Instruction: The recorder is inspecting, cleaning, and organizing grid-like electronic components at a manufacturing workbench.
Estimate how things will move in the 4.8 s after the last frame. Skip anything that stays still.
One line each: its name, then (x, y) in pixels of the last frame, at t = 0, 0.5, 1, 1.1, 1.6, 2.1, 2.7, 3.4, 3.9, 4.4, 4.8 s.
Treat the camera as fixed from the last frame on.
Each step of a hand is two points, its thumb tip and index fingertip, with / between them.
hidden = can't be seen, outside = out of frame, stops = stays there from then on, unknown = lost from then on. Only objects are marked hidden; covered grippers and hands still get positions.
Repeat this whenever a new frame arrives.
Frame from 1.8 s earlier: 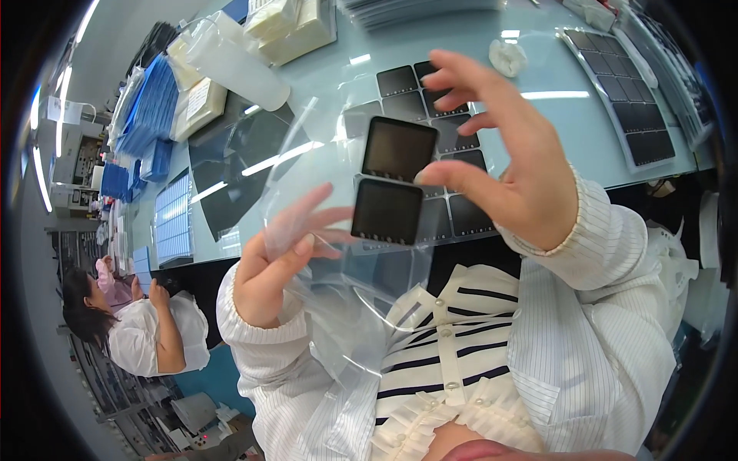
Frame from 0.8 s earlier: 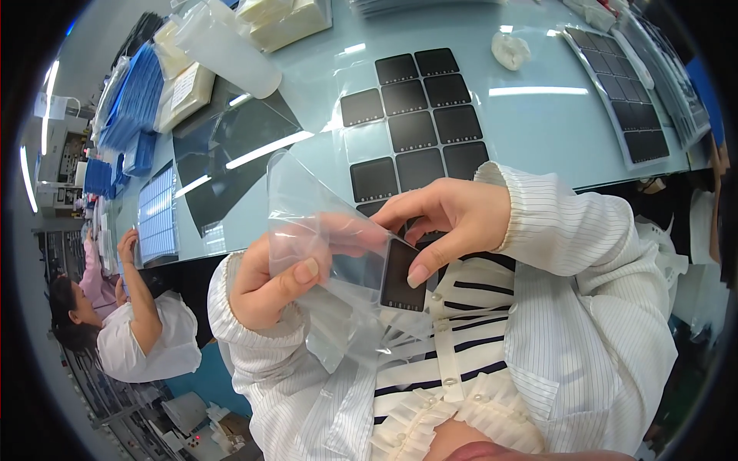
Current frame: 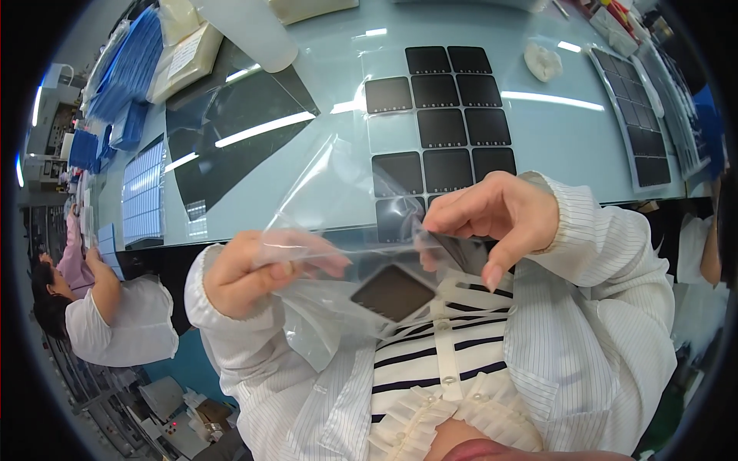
clear plastic backing film: (343, 248) (267, 217) (271, 216) (269, 216) (307, 231) (322, 270) (327, 273) (266, 337) (266, 337) hidden hidden
black square display panel: (461, 252) (392, 130) stops
black square display panel: (393, 294) (290, 206) (301, 192) (301, 187) (361, 210) (381, 269) (391, 299) (402, 99) (419, 63) (393, 71) (384, 62)
left hand: (285, 271)/(324, 265) (199, 238)/(218, 253) (207, 231)/(227, 249) (208, 230)/(230, 247) (264, 267)/(282, 280) (309, 344)/(312, 340) (297, 295)/(316, 303) (226, 361)/(188, 337) (221, 323)/(199, 309) (262, 193)/(263, 159) (346, 50)/(353, 24)
right hand: (492, 295)/(422, 238) (405, 157)/(398, 119) (397, 156)/(397, 126) (399, 157)/(397, 127) (394, 269)/(370, 180) (389, 305)/(357, 239) (433, 344)/(365, 278) (438, 137)/(408, 80) (446, 91)/(428, 45) (395, 85)/(399, 65) (389, 83)/(393, 64)

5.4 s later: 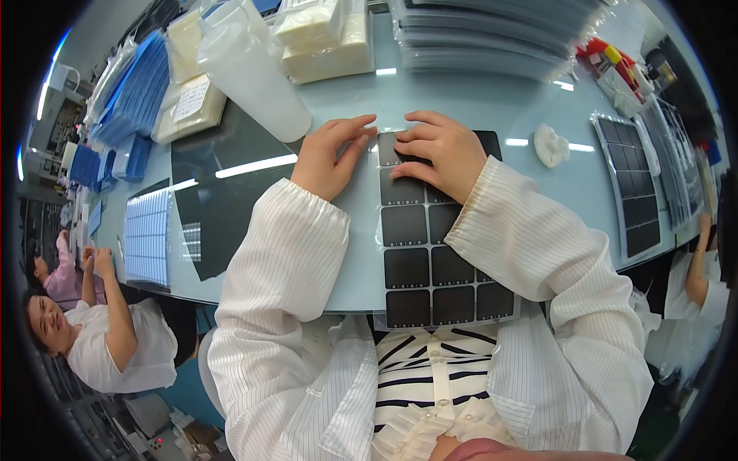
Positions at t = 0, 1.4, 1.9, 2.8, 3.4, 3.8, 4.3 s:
crumpled white wiping cloth: (551, 145) (494, 147) (430, 177) (407, 115) (432, 125) (472, 141) (380, 246)
left hand: (359, 139)/(372, 117) (355, 140)/(363, 123) (353, 144)/(362, 126) (336, 133)/(328, 107) (358, 131)/(371, 116) (359, 125)/(370, 112) (346, 137)/(357, 121)
right hand: (405, 168)/(409, 146) (486, 158)/(482, 144) (444, 187)/(438, 176) (402, 136)/(401, 123) (420, 138)/(424, 122) (446, 149)/(451, 130) (387, 231)/(389, 208)

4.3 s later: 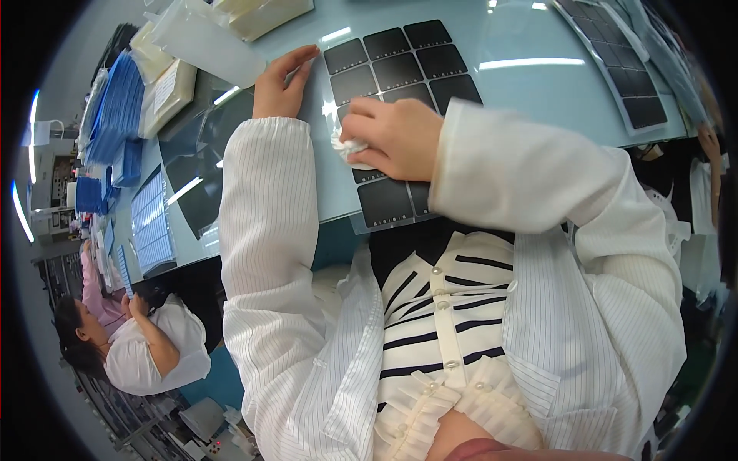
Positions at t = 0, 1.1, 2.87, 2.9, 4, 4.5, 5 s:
crumpled white wiping cloth: (352, 145) (427, 161) (461, 31) (460, 29) (384, 60) (382, 131) (389, 196)
left hand: (306, 64)/(314, 48) (299, 64)/(307, 47) (322, 70)/(328, 48) (321, 70)/(326, 48) stops
right hand: (361, 134)/(358, 112) (443, 150)/(442, 130) (463, 29)/(463, 17) (460, 37)/(458, 24) (395, 65)/(390, 49) (389, 114)/(377, 100) (398, 181)/(382, 168)

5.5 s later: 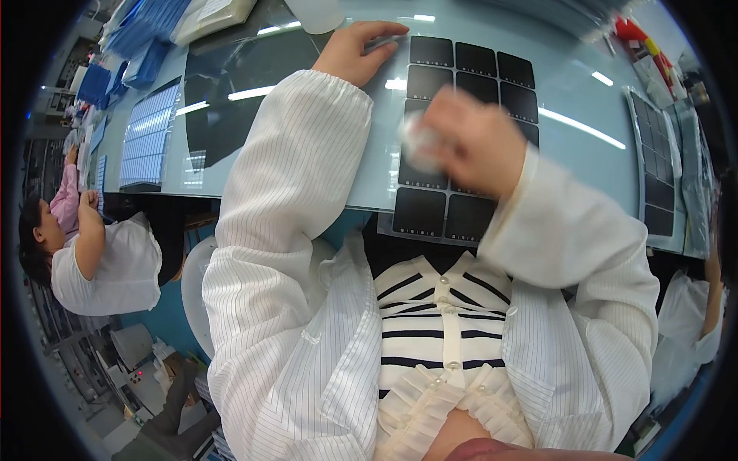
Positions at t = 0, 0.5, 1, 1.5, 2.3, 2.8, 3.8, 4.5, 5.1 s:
black square display panel: (428, 122) (428, 122) (428, 122) (428, 122) (428, 122) (428, 122) (423, 178) (421, 159) (421, 159)
black square display panel: (431, 51) (431, 51) (431, 51) (431, 51) (431, 51) (431, 51) (428, 93) (429, 79) (429, 79)
sheet of black square panels: (474, 133) (474, 133) (474, 133) (474, 133) (474, 133) (474, 133) (467, 187) (463, 167) (463, 167)
crumpled white wiping cloth: (422, 142) (493, 88) (474, 41) (409, 53) (575, 79) (576, 80) (576, 80) (576, 80) (528, 127)
left hand: (391, 46)/(403, 32) (397, 50)/(412, 35) (393, 48)/(411, 30) (384, 45)/(397, 19) (400, 32)/(406, 15) (398, 32)/(407, 18) (392, 71)/(410, 55) (383, 59)/(400, 44) (376, 60)/(393, 43)
right hand: (433, 150)/(428, 130) (494, 104)/(492, 86) (463, 49)/(468, 38) (418, 55)/(424, 41) (586, 95)/(592, 77) (486, 267)/(474, 261) (479, 310)/(475, 299) (585, 81)/(597, 72) (522, 137)/(525, 123)

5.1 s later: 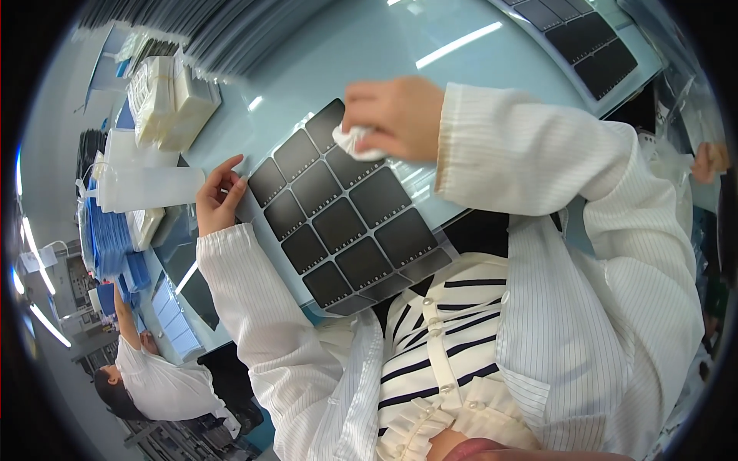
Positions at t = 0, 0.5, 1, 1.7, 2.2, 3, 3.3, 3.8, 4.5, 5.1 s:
black square display panel: (303, 248) (303, 248) (303, 248) (303, 248) (303, 248) (303, 248) (307, 251) (504, 163) (539, 17) outside
black square display panel: (266, 181) (266, 181) (266, 181) (266, 181) (266, 181) (266, 181) (266, 186) (400, 141) outside outside
sheet of black square panels: (339, 224) (339, 224) (339, 224) (339, 224) (339, 224) (364, 219) (350, 223) (508, 104) (559, 13) (538, 6)
crumpled white wiping cloth: (357, 141) (363, 148) (370, 154) (374, 50) (396, 18) (380, 14) stops
right hand: (364, 151)/(357, 136) (374, 164)/(366, 152) (382, 152)/(372, 135) (373, 74)/(361, 55) (393, 20)/outside (449, 288)/(445, 267) (431, 292)/(431, 290) (627, 109)/(623, 102) (628, 51)/(632, 64) unknown

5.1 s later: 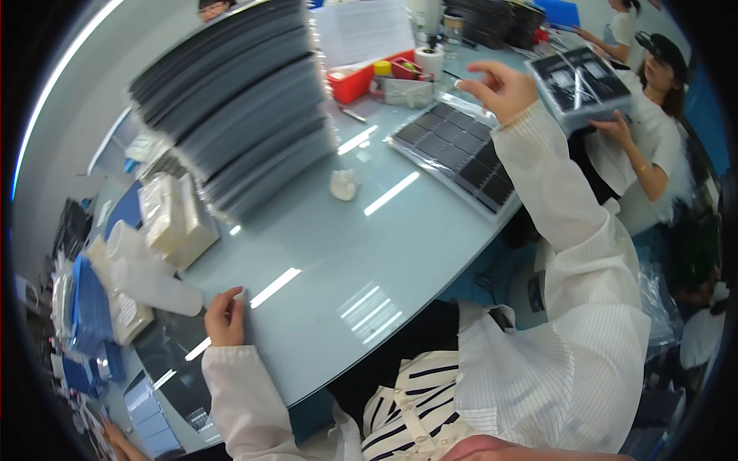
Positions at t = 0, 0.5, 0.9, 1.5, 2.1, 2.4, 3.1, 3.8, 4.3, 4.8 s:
sheet of black square panels: hidden (214, 24) (200, 19) (189, 19) (327, 337) (334, 318) (318, 314) (320, 317) (324, 327) (319, 338)
left hand: (239, 302)/(240, 292) (246, 301)/(246, 289) (248, 301)/(247, 290) (247, 298)/(249, 288) (221, 315)/(289, 311) (262, 309)/(278, 302) (243, 324)/(252, 343) (255, 340)/(243, 347) (263, 323)/(246, 311) (303, 330)/(282, 295)
right hand: (461, 85)/(473, 68) outside outside outside (323, 283)/(310, 283) (340, 233)/(322, 224) (359, 254)/(370, 264) (365, 263)/(374, 267) (355, 295)/(335, 283) (335, 313)/(315, 308)

